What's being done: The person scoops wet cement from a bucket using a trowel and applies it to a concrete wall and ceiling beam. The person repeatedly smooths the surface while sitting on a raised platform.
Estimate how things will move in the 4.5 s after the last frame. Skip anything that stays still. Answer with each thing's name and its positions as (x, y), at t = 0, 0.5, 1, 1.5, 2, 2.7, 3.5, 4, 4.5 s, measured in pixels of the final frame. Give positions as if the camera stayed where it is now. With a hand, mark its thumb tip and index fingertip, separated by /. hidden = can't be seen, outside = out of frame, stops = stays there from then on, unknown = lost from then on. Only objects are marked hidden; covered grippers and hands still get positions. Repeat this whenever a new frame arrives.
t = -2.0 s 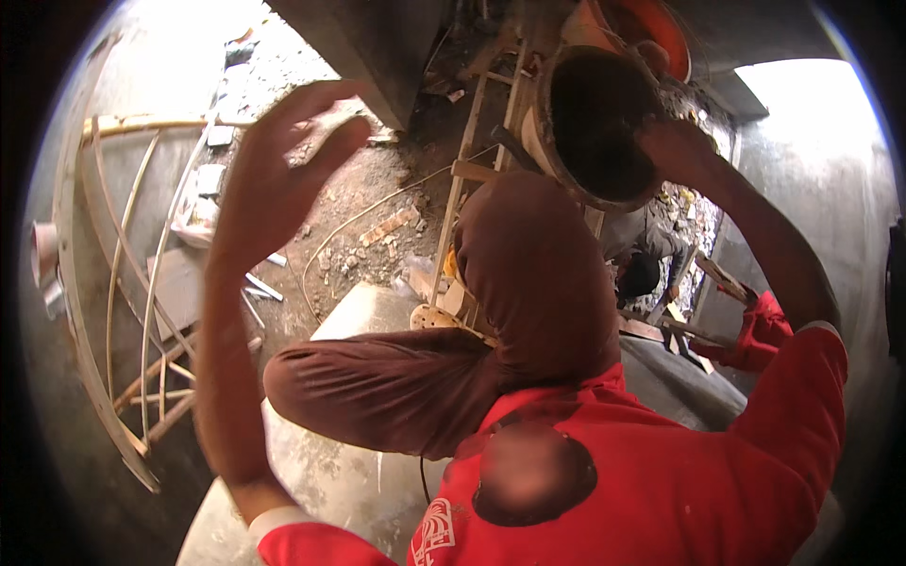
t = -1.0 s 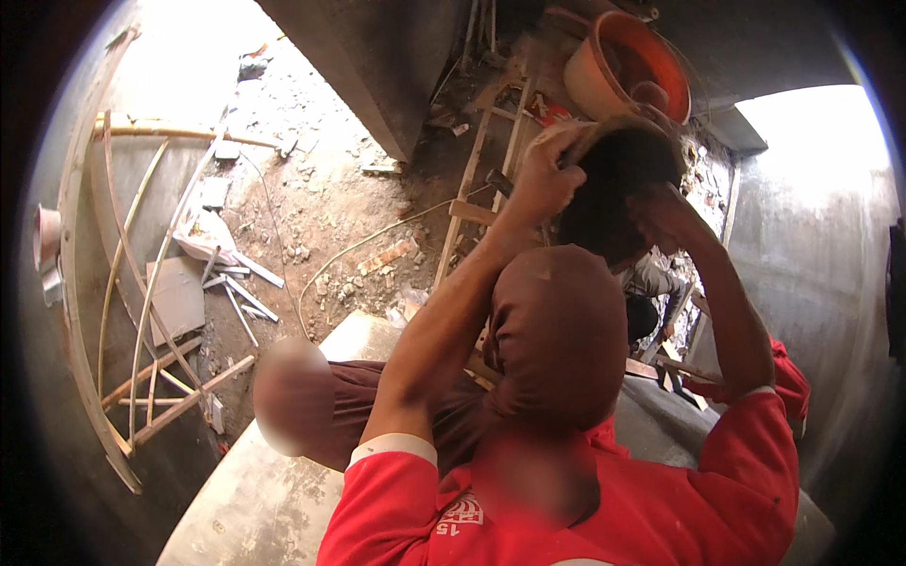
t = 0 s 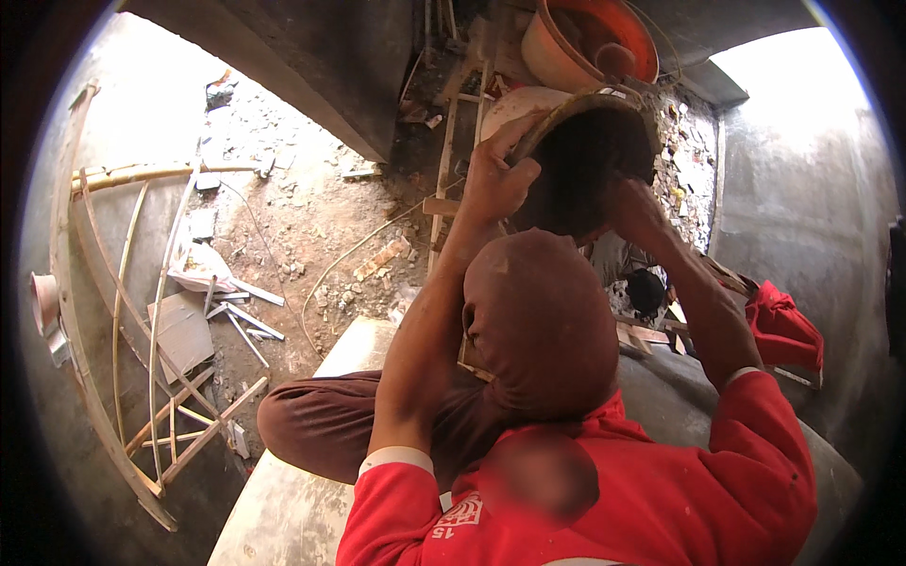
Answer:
cement-crusted bucket: (576, 158) (577, 154) (570, 146) (568, 141) (570, 160) (555, 150) (561, 146) (564, 144) (552, 150)
left hand: (530, 166)/(539, 118) (541, 169)/(544, 122) (539, 164)/(532, 116) (536, 165)/(530, 118) (521, 179)/(529, 129) (491, 164)/(489, 120) (505, 158)/(500, 107) (516, 162)/(513, 114) (557, 167)/(557, 123)
right hand: (603, 220)/(601, 216) (595, 219)/(588, 209) (612, 231)/(605, 211) (604, 233)/(608, 226) (592, 234)/(590, 226) (548, 190)/(525, 206) (604, 203)/(597, 201) (609, 178)/(597, 161) (643, 186)/(641, 174)

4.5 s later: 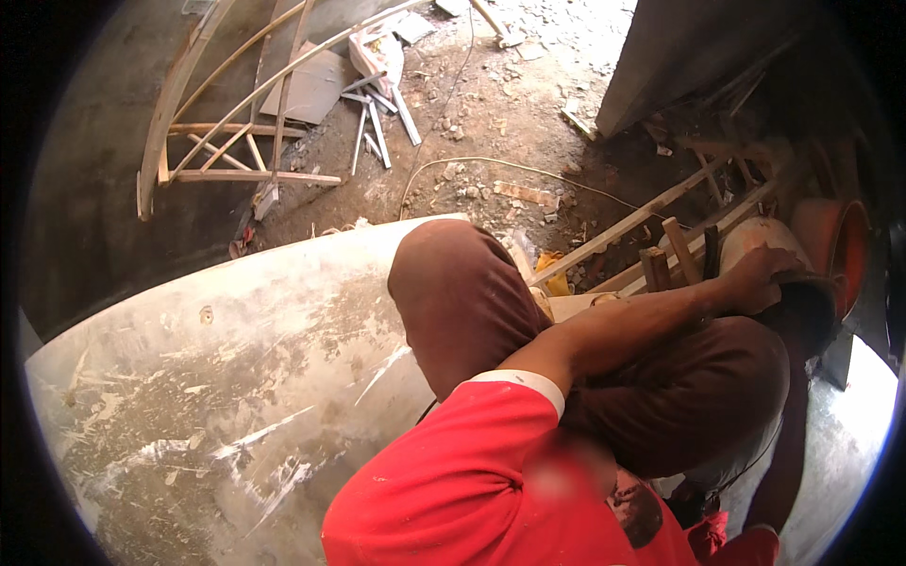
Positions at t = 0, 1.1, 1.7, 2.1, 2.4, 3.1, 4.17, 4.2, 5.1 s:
cement-crusted bucket: (786, 283) (788, 307) (793, 299) (788, 301) (780, 307) (780, 293) (776, 295) (777, 296) (779, 284)
wooden-handled metal trowel: hidden hidden hidden hidden (723, 331) (770, 324) (777, 360) (774, 364) (761, 290)
left hand: (772, 294)/(799, 273) (768, 295)/(790, 266) (767, 296)/(792, 265) (760, 287)/(782, 259) (749, 274)/(771, 244) (747, 258)/(763, 223) (746, 261)/(760, 227) (746, 261)/(760, 227) (758, 220)/(755, 213)
right hand: (771, 359)/(774, 350) (748, 360)/(760, 359) (728, 361)/(737, 358) (730, 354)/(739, 349) (726, 343)/(718, 341) (786, 349)/(767, 355) (761, 371)/(762, 366) (759, 381)/(761, 376) (772, 286)/(749, 287)

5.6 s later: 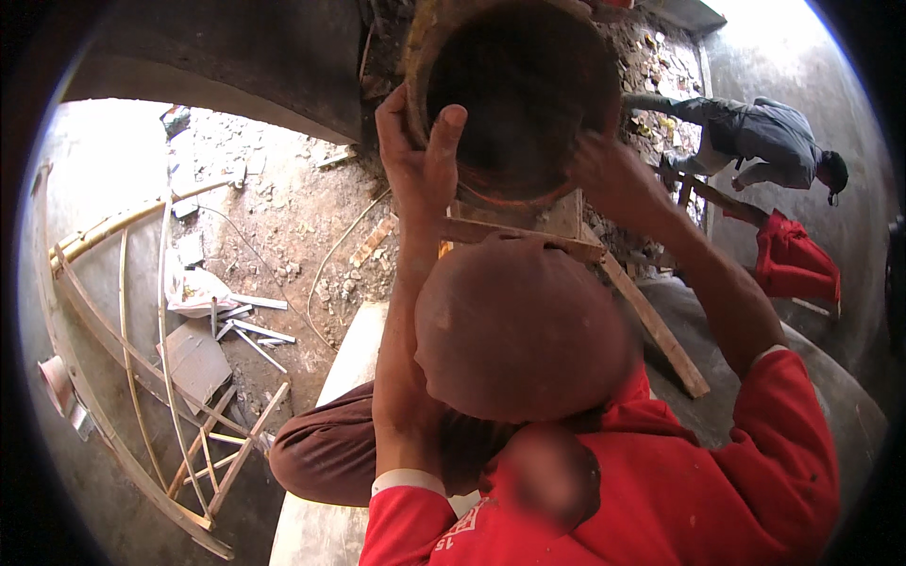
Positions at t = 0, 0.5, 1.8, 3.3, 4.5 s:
cement-crusted bucket: (515, 99) (535, 110) (530, 103) (518, 82) (525, 87)
wooden-handled metal trowel: (563, 144) hidden (561, 107) hidden (533, 127)
left hand: (456, 105)/(414, 88) (480, 113)/(442, 87) (485, 100)/(449, 76) (464, 94)/(426, 74) (458, 90)/(421, 72)
right hand: (572, 183)/(575, 162) (571, 193)/(573, 187) (576, 159)/(573, 153) (521, 154)/(531, 153) (544, 169)/(547, 168)

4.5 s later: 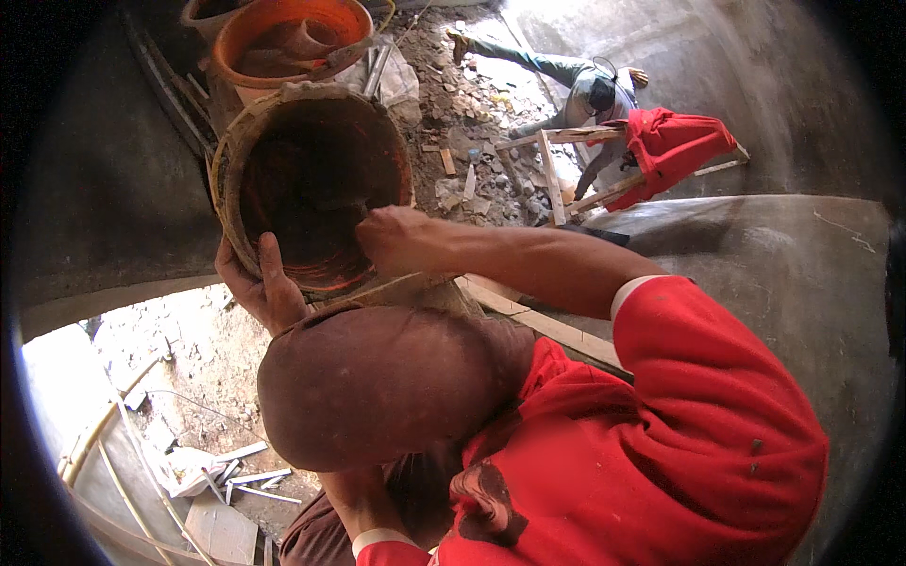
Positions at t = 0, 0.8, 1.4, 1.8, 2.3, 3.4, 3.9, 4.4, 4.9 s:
cement-crusted bucket: (314, 190) (299, 213) (311, 189) (177, 240) (155, 485) outside hidden hidden hidden
wooden-handled metal trowel: (348, 209) (541, 20) hidden hidden hidden hidden hidden hidden hidden
left hand: (262, 231)/(232, 228) (272, 259)/(237, 250) (252, 248)/(190, 216) (159, 333)/(95, 305) (167, 516)/(132, 525) outside unknown
right hand: (375, 242)/(380, 236) (444, 222)/(433, 199) (420, 208)/(406, 196) (306, 209)/(289, 201) (189, 309)/(186, 290) (199, 474)/(186, 452) unknown

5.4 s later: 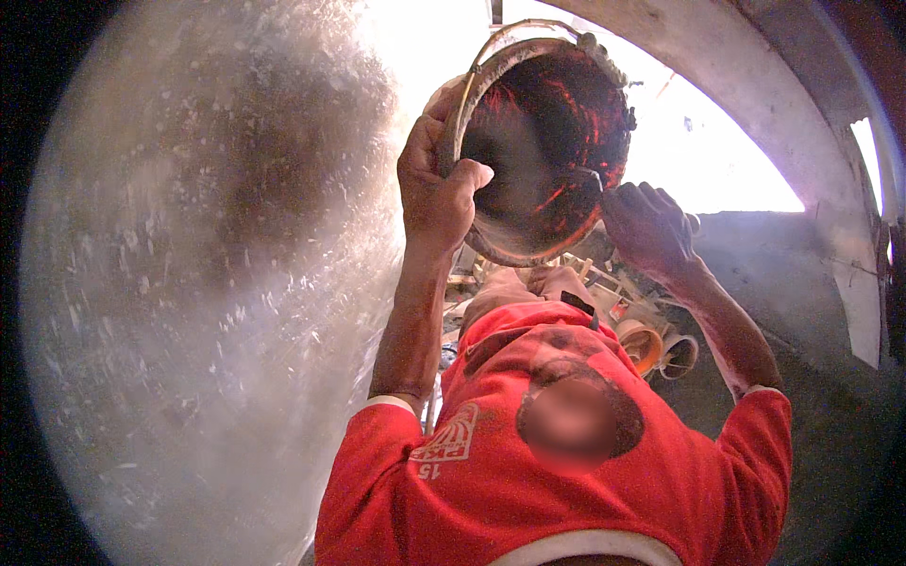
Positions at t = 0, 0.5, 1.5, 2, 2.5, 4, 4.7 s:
cement-crusted bucket: (538, 150) (519, 168) (504, 175) (466, 177) (462, 187) (454, 181) (442, 190)
wooden-handled metal trowel: (586, 184) (615, 166) (581, 195) outside (695, 19) (518, 217) (560, 191)
left hand: (479, 175)/(474, 128) (472, 190)/(458, 156) (462, 218)/(424, 146) (448, 219)/(425, 174) (444, 229)/(411, 193) (425, 205)/(413, 162) (421, 209)/(410, 182)
right hand: (612, 207)/(613, 199) (650, 181)/(654, 178) (636, 212)/(642, 203) (796, 53)/(808, 51) (784, 13)/outside (552, 240)/(550, 223) (590, 210)/(604, 201)

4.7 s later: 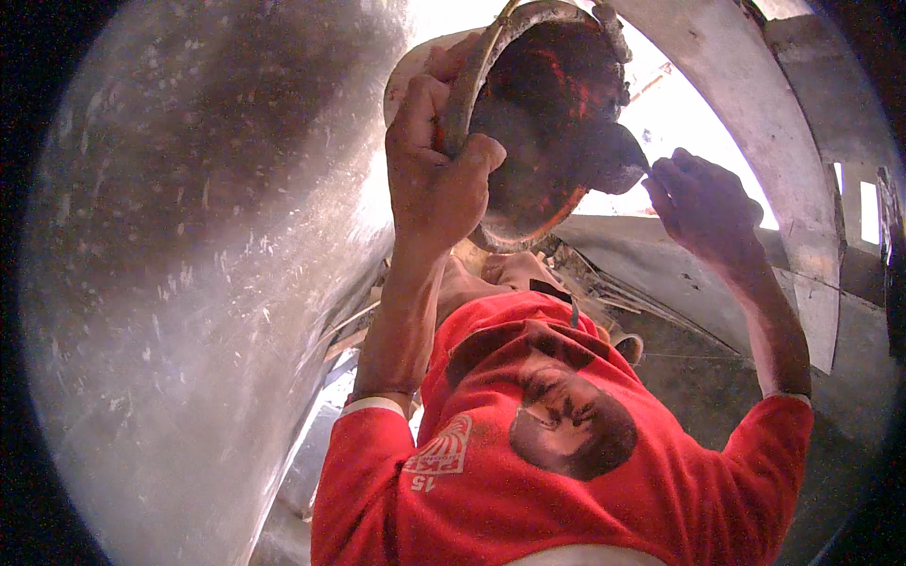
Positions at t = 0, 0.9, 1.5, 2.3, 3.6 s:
cement-crusted bucket: (524, 122) (554, 128) (507, 128) (488, 145) (567, 139)
wooden-handled metal trowel: (612, 158) (573, 183) (793, 54) (736, 60) (610, 175)
left hand: (487, 143)/(482, 105) (510, 179)/(459, 92) (475, 178)/(446, 112) (468, 195)/(430, 154) (534, 169)/(521, 133)
right hand: (646, 181)/(656, 175) (616, 193)/(620, 194) (842, 114)/(846, 114) (803, 87)/(799, 78) (639, 198)/(635, 185)

